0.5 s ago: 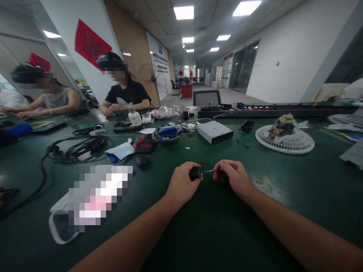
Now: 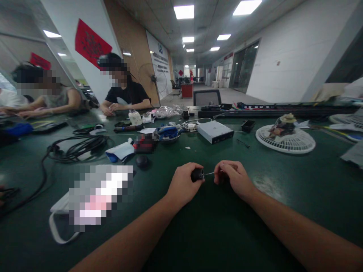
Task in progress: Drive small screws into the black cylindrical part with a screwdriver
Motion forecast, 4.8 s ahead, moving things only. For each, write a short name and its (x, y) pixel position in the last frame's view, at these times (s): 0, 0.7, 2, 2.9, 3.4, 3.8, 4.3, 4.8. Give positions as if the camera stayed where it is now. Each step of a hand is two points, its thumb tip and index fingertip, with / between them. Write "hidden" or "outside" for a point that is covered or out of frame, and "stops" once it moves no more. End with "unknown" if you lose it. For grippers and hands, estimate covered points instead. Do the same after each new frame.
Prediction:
black cylindrical part: (197, 175) (196, 173) (200, 176) (201, 179) stops
small screwdriver: (217, 172) (217, 171) (220, 164) (221, 167) (223, 169) (220, 172) (217, 171) (216, 170)
left hand: (203, 181)/(204, 170) (201, 177)/(202, 167) (207, 182)/(209, 171) (209, 186)/(213, 174) (208, 186)/(213, 174) (209, 186)/(213, 176) (203, 186)/(206, 178) (205, 186)/(210, 178)
right hand: (219, 165)/(216, 175) (218, 165)/(218, 175) (211, 177)/(218, 171) (209, 176)/(216, 171) (208, 177)/(217, 173) (209, 178)/(217, 173) (208, 184)/(214, 178) (209, 180)/(212, 176)

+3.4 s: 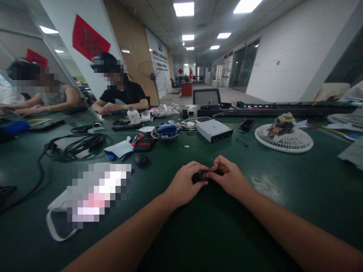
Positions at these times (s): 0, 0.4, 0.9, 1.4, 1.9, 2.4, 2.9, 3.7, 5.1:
black cylindrical part: (200, 176) (200, 177) (199, 178) (200, 179) (192, 171) (194, 172) (193, 172) (194, 172) (196, 174)
small screwdriver: (221, 167) (218, 170) (215, 169) (214, 168) (213, 170) (214, 168) (214, 169) (214, 170) (215, 172)
left hand: (206, 184)/(211, 172) (207, 184)/(212, 174) (201, 184)/(204, 176) (203, 183)/(208, 176) (196, 174)/(196, 166) (197, 176)/(199, 166) (197, 175)/(198, 165) (197, 176)/(199, 166) (199, 178)/(201, 167)
right hand: (206, 175)/(215, 171) (207, 176)/(215, 171) (206, 182)/(212, 176) (207, 178)/(210, 174) (222, 157)/(211, 169) (217, 158)/(210, 170) (216, 158)/(210, 170) (215, 159)/(211, 172) (214, 163)/(214, 174)

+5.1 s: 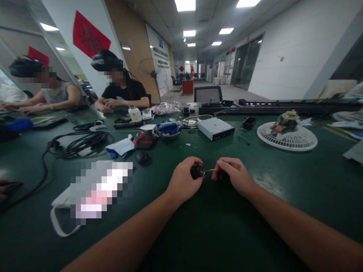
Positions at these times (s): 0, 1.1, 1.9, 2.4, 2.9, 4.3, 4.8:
small screwdriver: (217, 170) (211, 169) (214, 166) (210, 169) (216, 165) (218, 162) (213, 162)
left hand: (200, 175)/(202, 165) (197, 170)/(196, 160) (202, 176)/(203, 170) (200, 176)/(202, 174) (203, 171)/(201, 168) (207, 181)/(210, 172) (200, 168)/(196, 164)
right hand: (216, 161)/(215, 172) (208, 179)/(207, 174) (216, 175)/(211, 175) (205, 189)/(207, 178) (211, 176)/(213, 171) (208, 174)/(214, 168) (211, 167)/(205, 156)

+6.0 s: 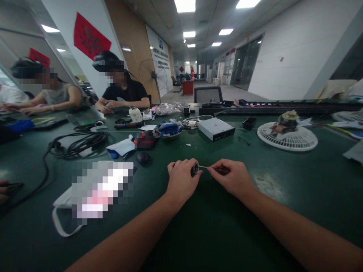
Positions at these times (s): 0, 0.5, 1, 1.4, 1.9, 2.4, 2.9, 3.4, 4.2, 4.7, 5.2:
black cylindrical part: (195, 170) (192, 170) (193, 172) (189, 166) (191, 168) (199, 172) (200, 174) (201, 175) (189, 166) stops
small screwdriver: (214, 169) (212, 171) (212, 172) (220, 156) (218, 157) (221, 158) (220, 160) (215, 162) (211, 165) (210, 171) (210, 174)
small round metal insert: hidden hidden hidden (212, 168) (212, 167) (205, 171) (206, 173) hidden hidden hidden hidden
left hand: (200, 171)/(198, 169) (196, 170)/(198, 169) (194, 171)/(199, 170) (196, 165)/(194, 163) (189, 173)/(194, 164) (203, 176)/(204, 170) (205, 179)/(209, 169) (205, 178)/(211, 172) (192, 167)/(193, 162) (191, 169)/(193, 164) (189, 170)/(193, 167)
right hand: (210, 169)/(210, 171) (208, 172)/(208, 173) (207, 173)/(208, 174) (218, 156)/(224, 171) (213, 169)/(218, 170) (209, 171)/(222, 172) (210, 171)/(212, 169) (208, 174)/(217, 175) (211, 167)/(206, 162) (210, 173)/(204, 171) (209, 176)/(204, 174)

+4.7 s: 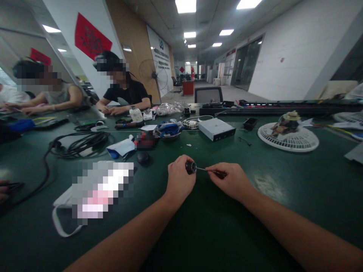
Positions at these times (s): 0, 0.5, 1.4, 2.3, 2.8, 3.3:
right hand: (211, 174)/(205, 171) (210, 176)/(205, 175) (211, 178)/(207, 177) (213, 174)/(209, 172) (214, 174)/(210, 174) (211, 178)/(208, 178)

